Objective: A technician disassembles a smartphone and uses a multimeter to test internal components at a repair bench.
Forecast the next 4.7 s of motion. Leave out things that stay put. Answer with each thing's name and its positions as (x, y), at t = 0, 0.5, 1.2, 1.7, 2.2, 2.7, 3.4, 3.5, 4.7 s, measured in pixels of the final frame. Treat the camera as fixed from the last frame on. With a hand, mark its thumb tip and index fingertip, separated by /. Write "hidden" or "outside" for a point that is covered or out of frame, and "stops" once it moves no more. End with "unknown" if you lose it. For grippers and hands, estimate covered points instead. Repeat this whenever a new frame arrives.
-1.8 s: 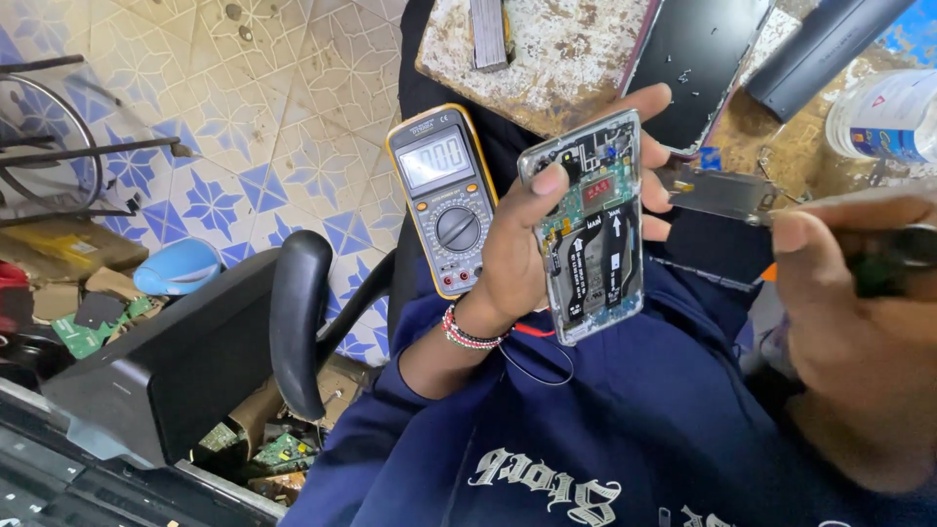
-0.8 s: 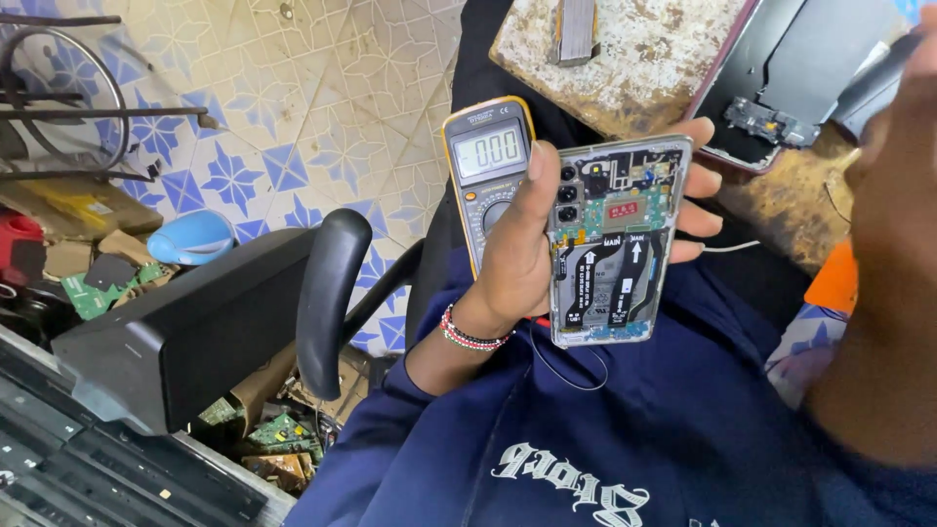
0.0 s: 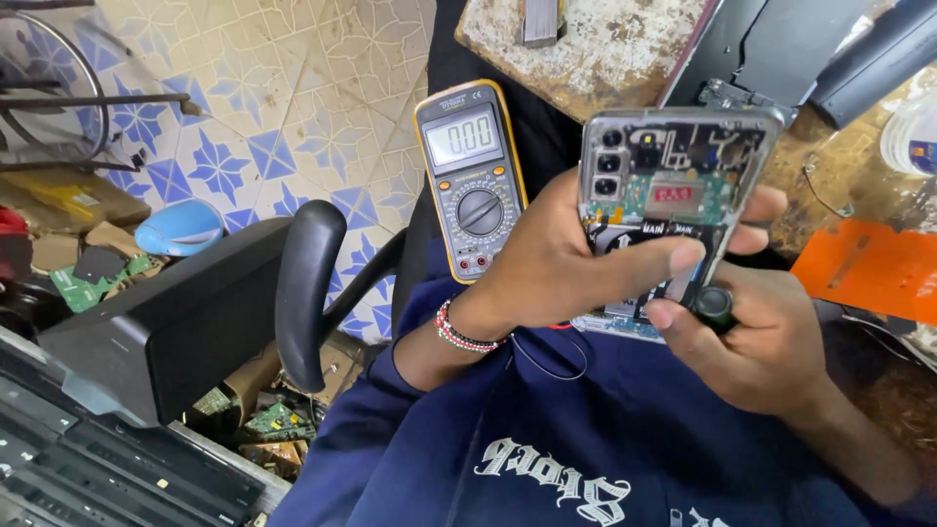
opened smartphone: (666, 220) (685, 264) (732, 280) (725, 277) (701, 286) (650, 272) (646, 244) (648, 243) (669, 214)
green screwdriver with black cap: (713, 305) (797, 333) (799, 410) (813, 412) (784, 433) (765, 355) (719, 328) (719, 324) (732, 271)
left hand: (700, 252)/(752, 220) (698, 297)/(760, 279) (714, 300)/(794, 228) (705, 305)/(782, 222) (710, 303)/(779, 235) (675, 292)/(732, 253) (684, 265)/(735, 209) (661, 269)/(687, 186) (576, 147)/(690, 157)
right hand: (662, 306)/(701, 325) (725, 315)/(743, 296) (746, 308)/(727, 293) (735, 311)/(736, 286) (726, 357)/(706, 312) (689, 347)/(759, 330) (658, 313)/(711, 330) (660, 316)/(685, 313) (679, 283)/(658, 250)

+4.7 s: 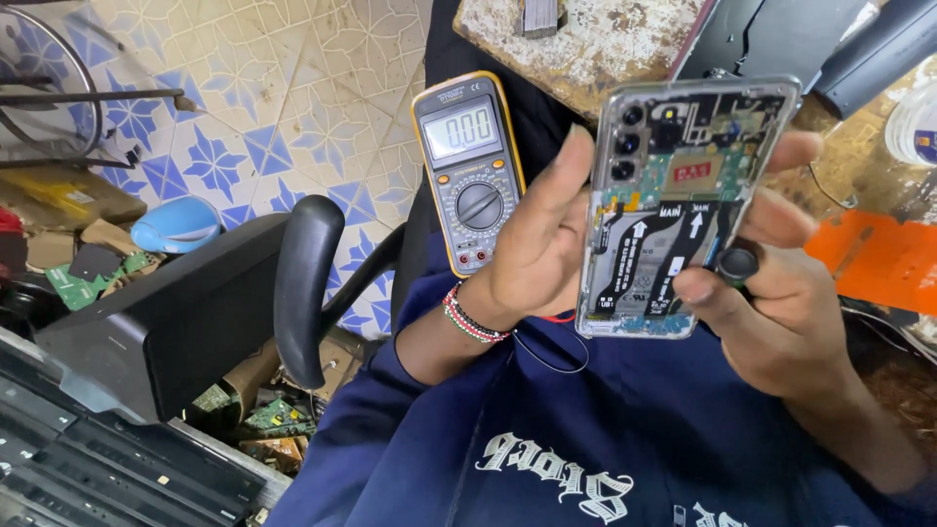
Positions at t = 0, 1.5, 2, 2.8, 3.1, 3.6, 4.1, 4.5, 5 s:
opened smartphone: (674, 208) (564, 154) (555, 152) (609, 172) (649, 179) (648, 176) (648, 178) (613, 178) (664, 124)
green screwdriver with black cap: (738, 265) (744, 320) (744, 316) (782, 297) (792, 300) (786, 299) (782, 298) (759, 340) (847, 283)
white charging cable: hidden (657, 270) (660, 263) (642, 334) (643, 334) (638, 334) (637, 333) (681, 319) (714, 287)
left hand: (579, 140)/(695, 149) (484, 84)/(579, 38) (494, 103)/(582, 30) (501, 106)/(597, 72) (590, 180)/(526, 117) (591, 171)/(532, 106) (591, 175)/(529, 108) (531, 87)/(625, 88) (537, 89)/(624, 72)
right hand: (683, 278)/(662, 245) (672, 279)/(639, 280) (669, 268)/(646, 273) (708, 278)/(671, 290) (712, 270)/(720, 329) (708, 269)/(714, 330) (701, 266)/(710, 329) (697, 313)/(679, 241) (759, 232)/(749, 247)

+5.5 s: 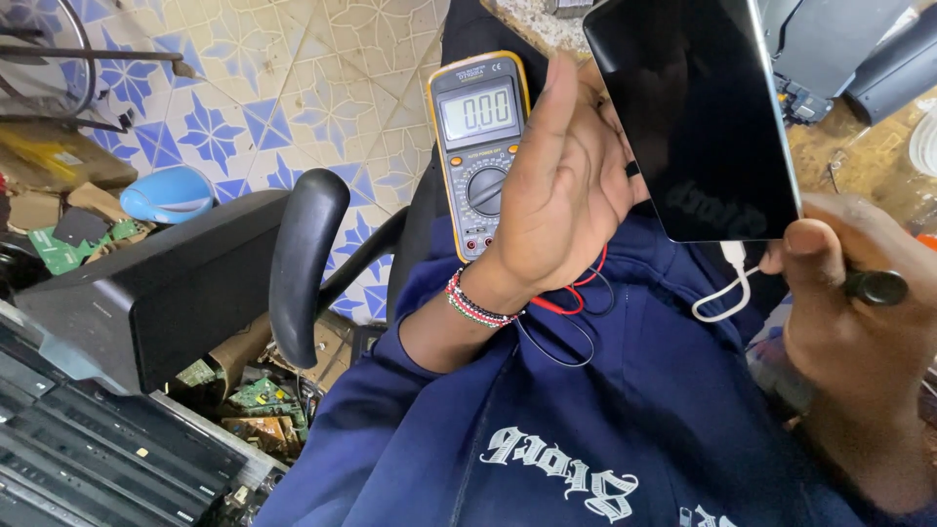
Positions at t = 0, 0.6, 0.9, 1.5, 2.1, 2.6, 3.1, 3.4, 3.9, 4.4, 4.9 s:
left hand: (560, 69)/(660, 40) (559, 67)/(660, 31) (560, 64)/(661, 41) (563, 61)/(664, 45) (564, 63)/(667, 39) (565, 66)/(663, 38) (563, 66)/(655, 26) (562, 65)/(661, 30) (562, 65)/(655, 22) (561, 65)/(654, 22) (559, 68)/(654, 30)

